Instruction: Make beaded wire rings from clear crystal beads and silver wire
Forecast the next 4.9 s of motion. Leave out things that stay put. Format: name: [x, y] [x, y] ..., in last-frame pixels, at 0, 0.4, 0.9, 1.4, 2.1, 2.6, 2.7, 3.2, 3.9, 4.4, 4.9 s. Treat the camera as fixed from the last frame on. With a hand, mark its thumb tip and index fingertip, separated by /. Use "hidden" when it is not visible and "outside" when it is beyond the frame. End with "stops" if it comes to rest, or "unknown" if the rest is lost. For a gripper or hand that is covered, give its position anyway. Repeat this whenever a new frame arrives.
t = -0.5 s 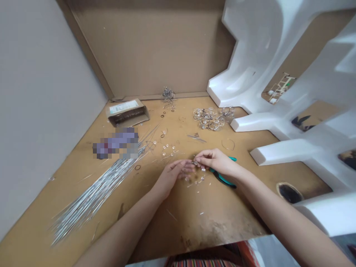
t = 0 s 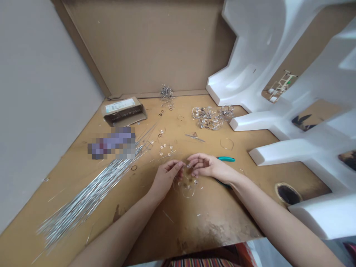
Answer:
left hand: [183, 164]/[185, 167] [188, 173]/[188, 156] [193, 182]/[198, 163] [190, 178]/[196, 168] [183, 167]/[182, 160] [182, 162]/[183, 164] [181, 162]/[182, 164] [180, 162]/[180, 165] [183, 164]/[183, 167] [181, 163]/[181, 166] [182, 165]/[183, 167]
right hand: [195, 173]/[189, 162] [199, 173]/[191, 157] [200, 177]/[189, 158] [198, 176]/[189, 161] [197, 172]/[189, 164] [196, 170]/[192, 158] [196, 169]/[192, 158] [196, 162]/[194, 156] [192, 169]/[190, 158] [194, 163]/[191, 159] [188, 141]/[190, 138]

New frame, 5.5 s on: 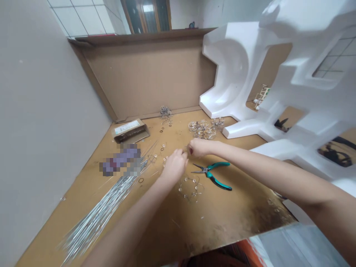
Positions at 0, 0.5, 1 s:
left hand: [186, 160]/[188, 160] [187, 152]/[185, 156] [189, 148]/[187, 151]

